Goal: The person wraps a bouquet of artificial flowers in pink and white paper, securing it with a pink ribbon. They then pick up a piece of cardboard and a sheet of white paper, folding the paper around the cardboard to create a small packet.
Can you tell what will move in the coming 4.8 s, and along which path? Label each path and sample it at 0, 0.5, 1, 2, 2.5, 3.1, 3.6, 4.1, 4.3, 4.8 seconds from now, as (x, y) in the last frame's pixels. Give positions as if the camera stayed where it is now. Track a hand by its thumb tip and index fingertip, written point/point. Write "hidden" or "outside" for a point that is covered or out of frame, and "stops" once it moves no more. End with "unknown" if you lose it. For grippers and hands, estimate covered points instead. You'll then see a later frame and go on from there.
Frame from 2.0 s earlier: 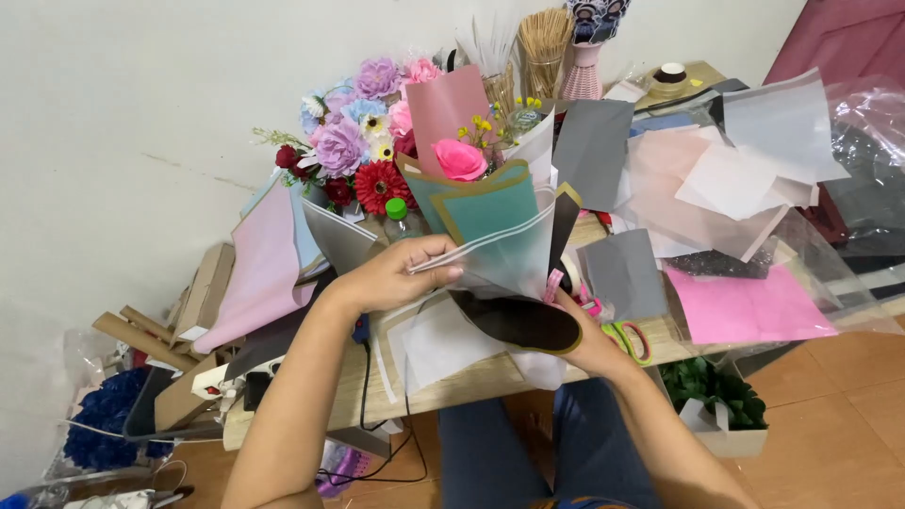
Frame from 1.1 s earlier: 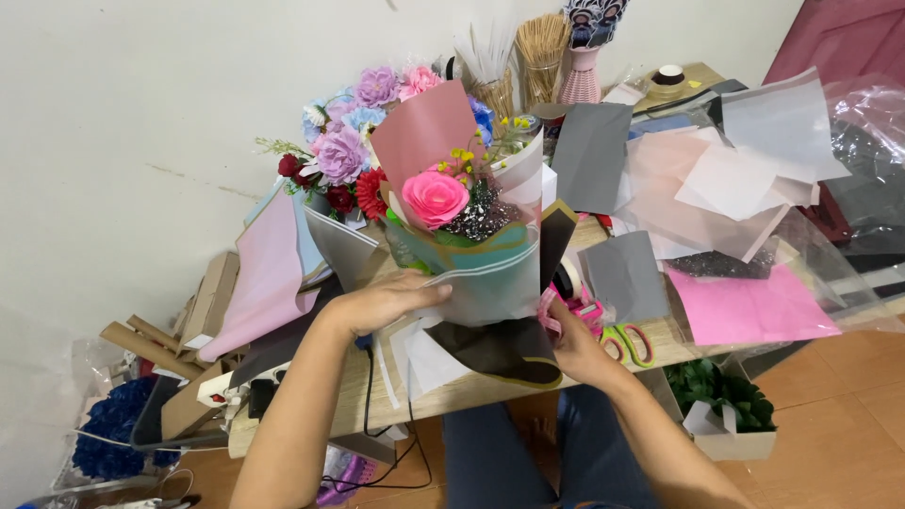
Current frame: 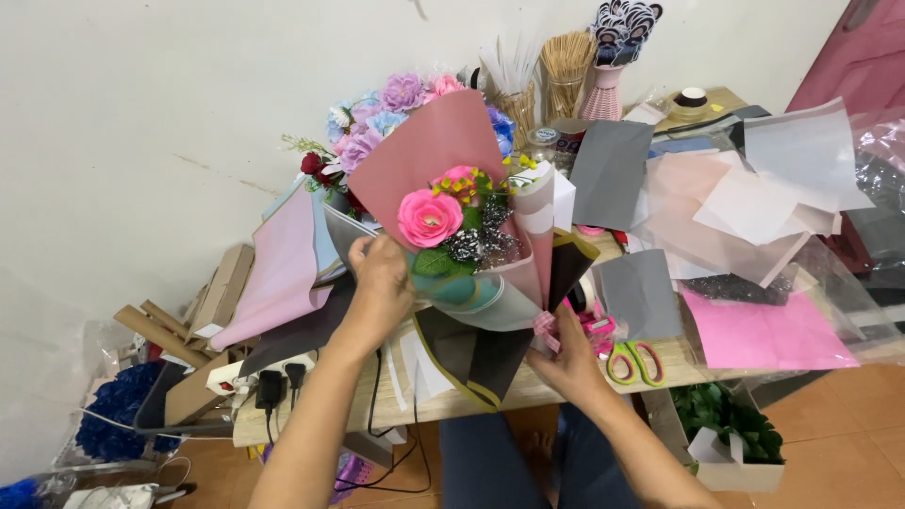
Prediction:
wrapped bouquet of pink roses: (478, 243) (525, 191) (509, 201) (519, 229) (517, 226) (513, 227) (522, 231) (545, 203) (551, 185) (523, 186)
left hand: (411, 274)/(422, 270) (547, 356)/(496, 297) (519, 330)/(468, 297) (518, 352)/(481, 321) (515, 352)/(485, 322) (506, 353)/(489, 338) (510, 355)/(491, 340) (529, 334)/(499, 309) (561, 353)/(502, 299) (539, 322)/(503, 279)
right hand: (530, 353)/(549, 304) (502, 317)/(546, 312) (534, 367)/(520, 317) (597, 305)/(605, 299) (602, 308)/(600, 301) (633, 278)/(637, 259) (642, 298)/(652, 223) (525, 353)/(529, 338) (554, 322)/(555, 312) (551, 323)/(550, 300)

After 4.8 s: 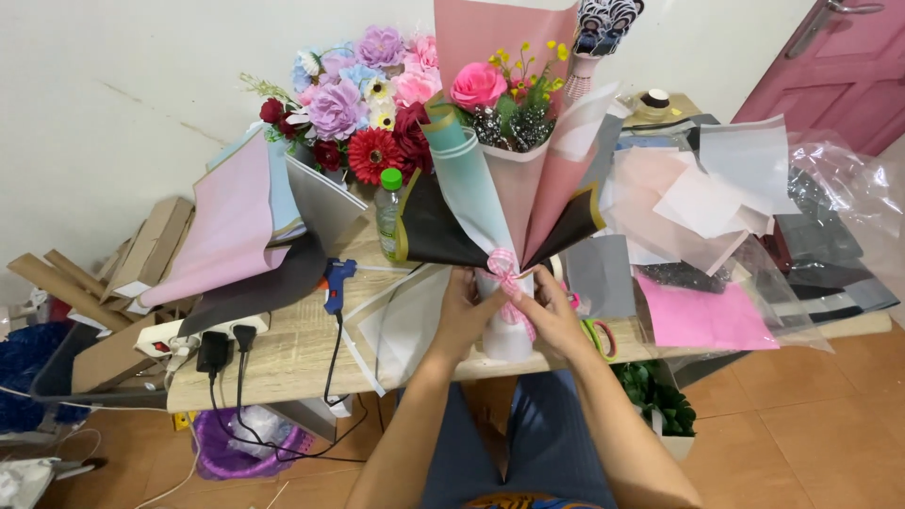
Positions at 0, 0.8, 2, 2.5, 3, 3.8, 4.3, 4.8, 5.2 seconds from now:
wrapped bouquet of pink roses: (509, 153) (360, 76) (461, 119) (451, 145) (456, 128) stops
left hand: (514, 290)/(479, 247) (407, 217)/(370, 182) (457, 237)/(454, 219) (457, 239)/(450, 215) (457, 226)/(441, 205) (438, 272)/(418, 229) (433, 327)/(425, 313) (429, 328)/(426, 317) (435, 332)/(434, 318)
right hand: (520, 294)/(521, 271) (558, 290)/(557, 257) (490, 234)/(497, 201) (454, 215)/(473, 200) (467, 232)/(473, 220) (528, 237)/(528, 202) (509, 323)/(504, 314) (479, 311)/(477, 306) (483, 308)/(480, 303)

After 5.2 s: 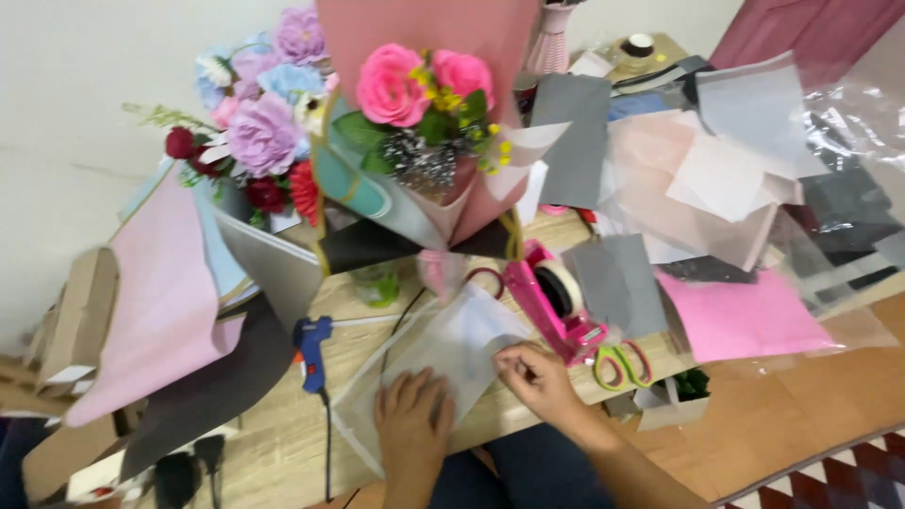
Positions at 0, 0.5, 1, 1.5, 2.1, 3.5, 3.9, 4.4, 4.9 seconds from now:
translucent white paper sheets: (438, 361) (438, 361) (438, 361) (438, 361) (444, 363) (458, 358) (530, 365) (554, 392) (521, 444)
left hand: (449, 401)/(445, 383) (474, 361)/(451, 337) (470, 356)/(450, 345) (466, 369)/(449, 349) (404, 417)/(401, 398) (413, 455)/(432, 443) (397, 436)/(401, 391) (513, 383)/(494, 337) (522, 441)/(523, 438)
right hand: (501, 363)/(496, 358) (502, 375)/(499, 375) (509, 377)/(502, 376) (502, 371)/(495, 372) (489, 376)/(479, 350) (550, 375)/(542, 378) (627, 356)/(618, 362) (631, 387)/(619, 385) (613, 392)/(603, 277)

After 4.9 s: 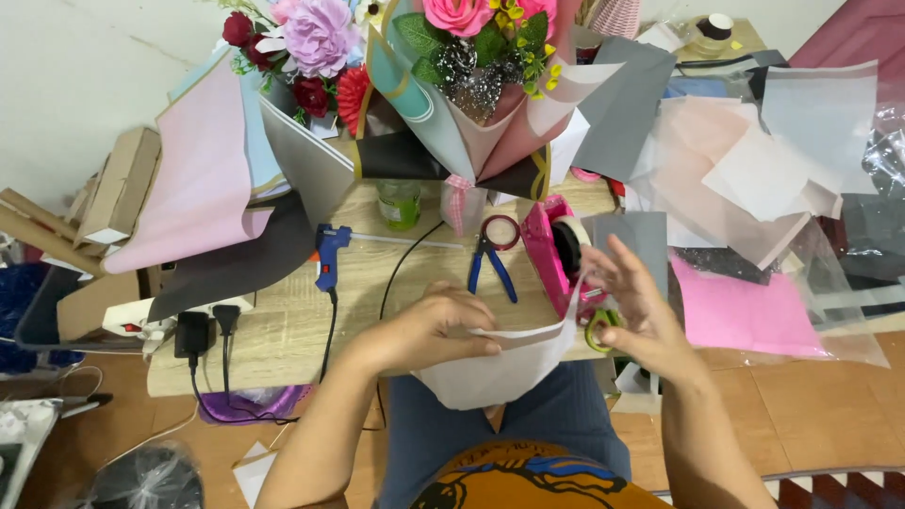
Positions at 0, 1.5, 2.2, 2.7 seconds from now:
translucent white paper sheets: (498, 361) (657, 184) stops
left hand: (500, 352)/(501, 353) (458, 291)/(463, 290) (448, 285)/(439, 283) (424, 209)/(364, 181)
right hand: (593, 333)/(613, 231) (742, 215)/(793, 183) (527, 321)/(522, 316) (507, 319)/(497, 316)

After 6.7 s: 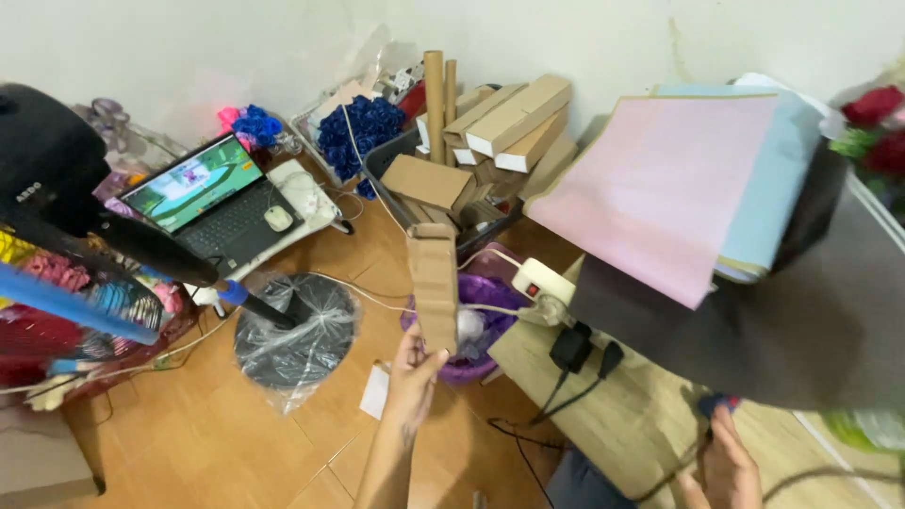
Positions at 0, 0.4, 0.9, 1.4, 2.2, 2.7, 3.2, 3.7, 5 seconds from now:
long brown cardboard box: (434, 288) outside outside outside outside outside outside outside outside
left hand: (447, 350)/(430, 317) outside outside outside outside outside outside outside outside
right hand: (685, 472)/(720, 428) outside outside outside outside outside outside outside outside

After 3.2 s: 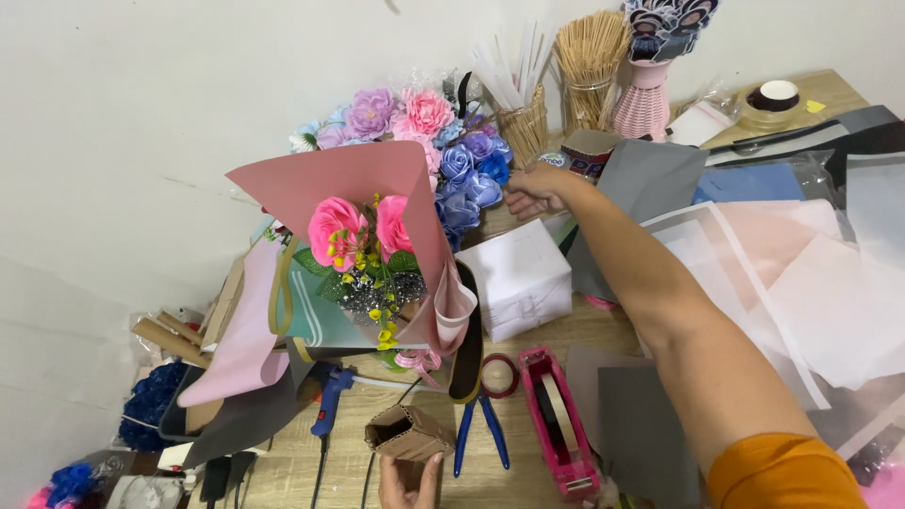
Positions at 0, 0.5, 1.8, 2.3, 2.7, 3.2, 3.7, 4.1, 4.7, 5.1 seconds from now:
long brown cardboard box: (409, 434) (409, 435) (413, 437) (423, 434) (413, 427) (395, 419) (377, 446) (412, 485) (371, 493) (371, 493)
blue artificial rose on a stick: (493, 168) (492, 158) (507, 159) (509, 153) (563, 127) (772, 256) outside outside (508, 501) (469, 463)
left hand: (440, 457)/(409, 435) (440, 456)/(416, 442) (437, 460)/(420, 455) (440, 460)/(404, 432) (431, 460)/(395, 425) (411, 460)/(379, 424) (396, 495)/(379, 450) outside/(422, 495) outside outside/(449, 490)
right hand: (504, 189)/(506, 195) (477, 171)/(507, 163) (514, 156)/(544, 147) (492, 167)/(525, 142) (544, 143)/(557, 128) (713, 292)/(743, 249) outside outside outside/(490, 488) outside/(476, 486)

